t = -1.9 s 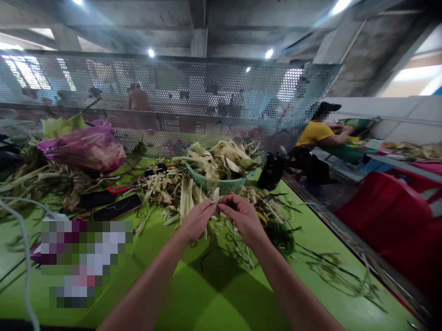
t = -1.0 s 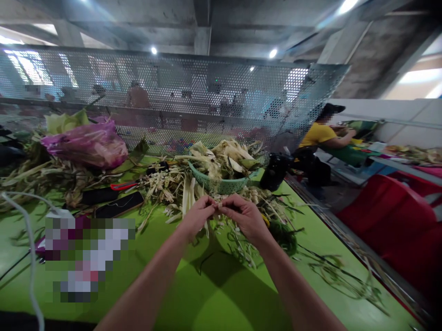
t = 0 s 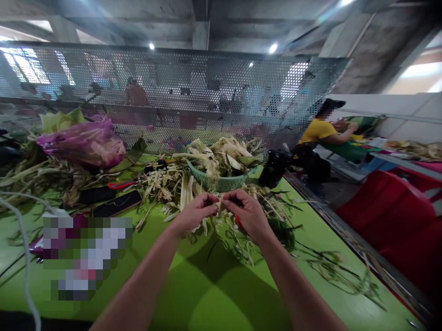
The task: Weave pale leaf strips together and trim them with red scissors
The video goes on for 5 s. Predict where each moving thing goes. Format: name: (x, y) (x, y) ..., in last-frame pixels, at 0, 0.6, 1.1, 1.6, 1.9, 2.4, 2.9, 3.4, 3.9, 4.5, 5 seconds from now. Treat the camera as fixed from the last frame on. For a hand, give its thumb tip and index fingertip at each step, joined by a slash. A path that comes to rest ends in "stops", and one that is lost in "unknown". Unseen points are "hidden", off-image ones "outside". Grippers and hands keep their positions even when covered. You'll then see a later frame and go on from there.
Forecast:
right hand: (224, 200)/(224, 200) (223, 203)/(224, 205) (225, 209)/(225, 212) (228, 209)/(223, 211) (229, 211)/(223, 209) (227, 210)/(220, 202) (225, 211)/(220, 204) (223, 209)/(221, 204) (222, 206)/(225, 196) (221, 207)/(221, 204) (222, 208)/(224, 205)

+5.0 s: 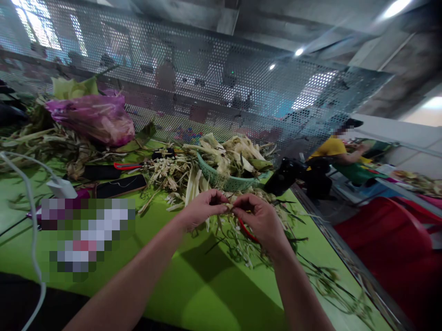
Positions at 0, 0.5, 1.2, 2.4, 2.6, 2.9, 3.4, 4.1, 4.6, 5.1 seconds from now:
left hand: (232, 209)/(227, 203) (230, 200)/(225, 199) (233, 205)/(225, 202) (221, 200)/(222, 200) (222, 200)/(223, 201) (224, 201)/(225, 201) (224, 203)/(224, 201) (226, 199)/(222, 198) (227, 202)/(224, 202) (231, 202)/(223, 202)
right hand: (232, 208)/(234, 205) (234, 203)/(235, 200) (233, 204)/(232, 205) (230, 204)/(229, 197) (229, 207)/(226, 196) (232, 203)/(228, 200) (234, 201)/(231, 199) (235, 202)/(231, 195) (232, 205)/(232, 199) (235, 201)/(235, 199)

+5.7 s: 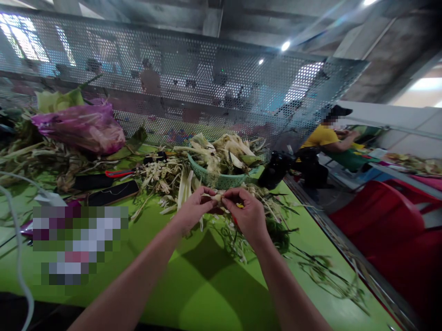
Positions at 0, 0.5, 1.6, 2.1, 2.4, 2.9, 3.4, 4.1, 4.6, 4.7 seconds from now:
left hand: (220, 200)/(214, 196) (220, 201)/(215, 197) (221, 207)/(216, 205) (214, 194)/(208, 195) (216, 194)/(209, 193) (221, 197)/(222, 198) (218, 194)/(219, 195) (225, 207)/(225, 210) (220, 212)/(217, 218) (221, 213)/(219, 219)
right hand: (224, 199)/(224, 197) (225, 201)/(223, 200) (228, 200)/(226, 201) (232, 193)/(231, 191) (221, 198)/(218, 197) (222, 199)/(222, 201) (222, 198)/(223, 202) (230, 194)/(230, 196) (222, 203)/(221, 203) (221, 201)/(222, 202)

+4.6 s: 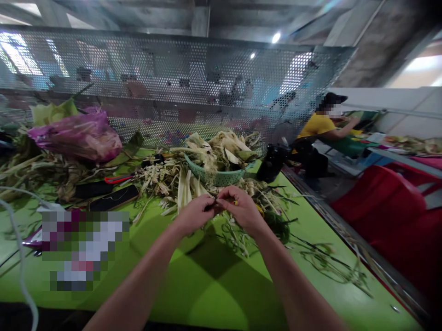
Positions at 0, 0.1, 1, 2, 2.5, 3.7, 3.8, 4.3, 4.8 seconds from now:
woven pale leaf strips: (216, 202) (217, 203) (206, 191) (209, 192) (209, 190) (212, 192) (212, 192) (213, 192) (222, 195)
left hand: (219, 209)/(217, 215) (219, 210)/(219, 216) (208, 190)/(206, 191) (210, 189)/(208, 195) (215, 193)/(216, 193) (215, 196)/(212, 193) (214, 195)/(211, 193) (214, 195)/(213, 194) (225, 204)/(225, 203)
right hand: (219, 200)/(219, 200) (219, 199)/(220, 199) (214, 200)/(212, 194) (217, 199)/(217, 204) (216, 197)/(218, 202) (220, 193)/(221, 199) (220, 193)/(222, 199) (225, 189)/(223, 192) (225, 189)/(226, 194)

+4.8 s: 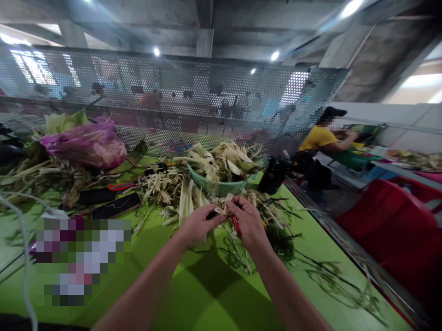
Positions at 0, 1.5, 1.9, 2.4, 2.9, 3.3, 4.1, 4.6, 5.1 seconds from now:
woven pale leaf strips: (224, 207) (220, 208) (224, 211) (221, 204) (223, 209) (215, 203) stops
left hand: (227, 216)/(227, 215) (223, 217)/(220, 223) (227, 220)/(225, 226) (219, 207)/(224, 212) (221, 209)/(222, 216) (214, 203)/(217, 208) (215, 202)/(214, 207) (213, 202)/(214, 204) (215, 203)/(209, 210)
right hand: (227, 201)/(229, 206) (220, 208)/(221, 210) (223, 203)/(224, 208) (225, 202)/(224, 204) (227, 200)/(227, 203) (220, 206)/(220, 213) (226, 200)/(227, 202) (214, 212)/(216, 215) (220, 213)/(220, 219)

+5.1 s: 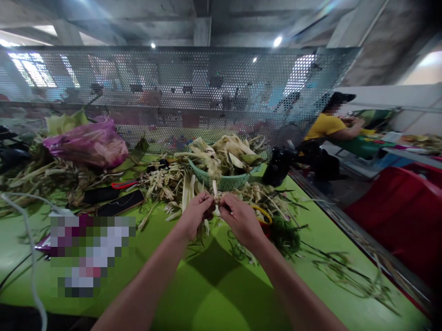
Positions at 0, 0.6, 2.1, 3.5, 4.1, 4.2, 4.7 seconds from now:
woven pale leaf strips: (216, 200) (217, 196) (226, 208) (216, 197) (215, 198) (215, 198) (218, 200)
left hand: (217, 197)/(212, 204) (217, 197)/(218, 200) (231, 212)/(230, 217) (215, 195)/(217, 199) (215, 197)/(214, 200) (214, 195)/(211, 199) (221, 201)/(221, 206)
right hand: (223, 207)/(223, 213) (224, 198)/(221, 201) (226, 196)/(229, 199) (220, 202)/(221, 207) (223, 200)/(221, 206) (224, 200)/(221, 200) (224, 201)/(221, 201)

